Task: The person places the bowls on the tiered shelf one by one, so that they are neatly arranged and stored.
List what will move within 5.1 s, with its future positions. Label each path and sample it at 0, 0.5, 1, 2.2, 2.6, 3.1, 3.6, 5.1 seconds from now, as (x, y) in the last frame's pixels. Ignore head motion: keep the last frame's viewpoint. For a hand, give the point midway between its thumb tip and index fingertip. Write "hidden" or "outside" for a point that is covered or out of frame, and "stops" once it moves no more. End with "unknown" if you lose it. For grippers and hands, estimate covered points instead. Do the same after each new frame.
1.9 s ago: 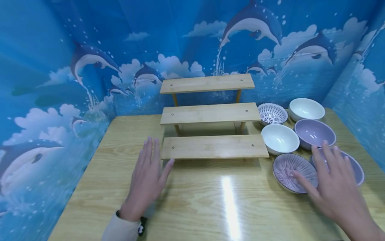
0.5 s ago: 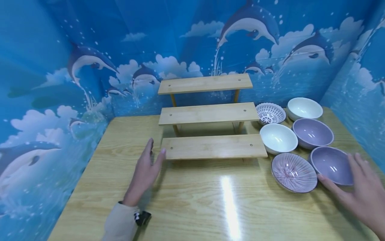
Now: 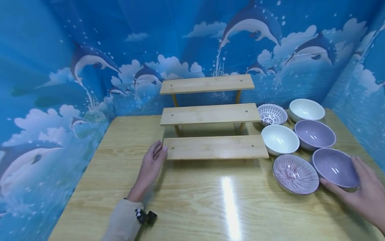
plain purple bowl: (336, 169) (336, 169) (338, 168) (335, 158) (311, 149) (280, 140) (258, 131) (203, 93)
left hand: (162, 143) (165, 145) (170, 146) (172, 144) stops
right hand: (338, 169) (339, 168) (341, 169) (331, 158) (312, 149) (283, 139) (258, 130) (205, 93)

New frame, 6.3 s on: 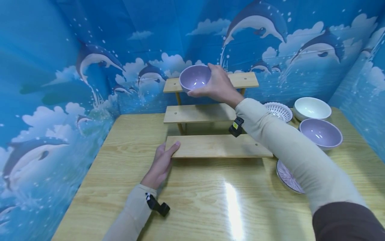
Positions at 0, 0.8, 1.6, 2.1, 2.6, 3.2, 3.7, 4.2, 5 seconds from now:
right hand: (198, 77) (196, 71) (196, 68) (200, 68) (212, 72) (241, 87) (271, 108) (294, 127) (311, 155)

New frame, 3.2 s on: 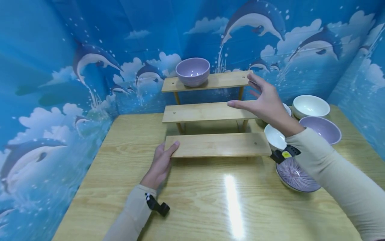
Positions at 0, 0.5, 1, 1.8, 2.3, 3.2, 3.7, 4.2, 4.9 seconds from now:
purple striped bowl: (298, 174) (298, 174) (298, 174) (298, 174) (298, 174) (300, 172) (301, 172) (303, 167) (291, 147)
right hand: (240, 86) (269, 107) (293, 126) (311, 153) (307, 165) (303, 171) (304, 171) (306, 165) (294, 145)

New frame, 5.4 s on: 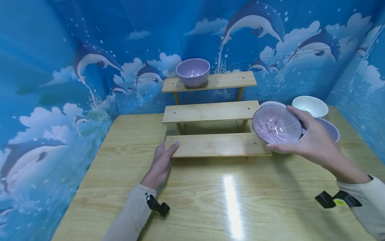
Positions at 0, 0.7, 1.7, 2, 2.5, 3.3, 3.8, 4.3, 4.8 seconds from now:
purple striped bowl: (277, 125) (259, 102) (241, 83) (238, 81) (234, 76) (232, 72) (230, 70) stops
right hand: (279, 125) (260, 101) (242, 80) (239, 78) (236, 73) unknown

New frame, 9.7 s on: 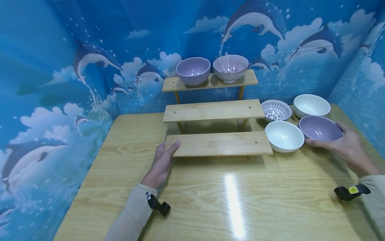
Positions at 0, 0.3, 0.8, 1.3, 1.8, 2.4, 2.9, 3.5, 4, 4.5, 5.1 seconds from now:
plain purple bowl: (321, 131) (322, 130) (329, 126) (327, 118) (316, 111) (291, 105) (268, 102) (240, 103) (227, 103) (217, 103) (207, 103)
right hand: (321, 132) (323, 132) (334, 126) (333, 119) (322, 111) (297, 104) (272, 100) (244, 101) (229, 102) (219, 102) (209, 102)

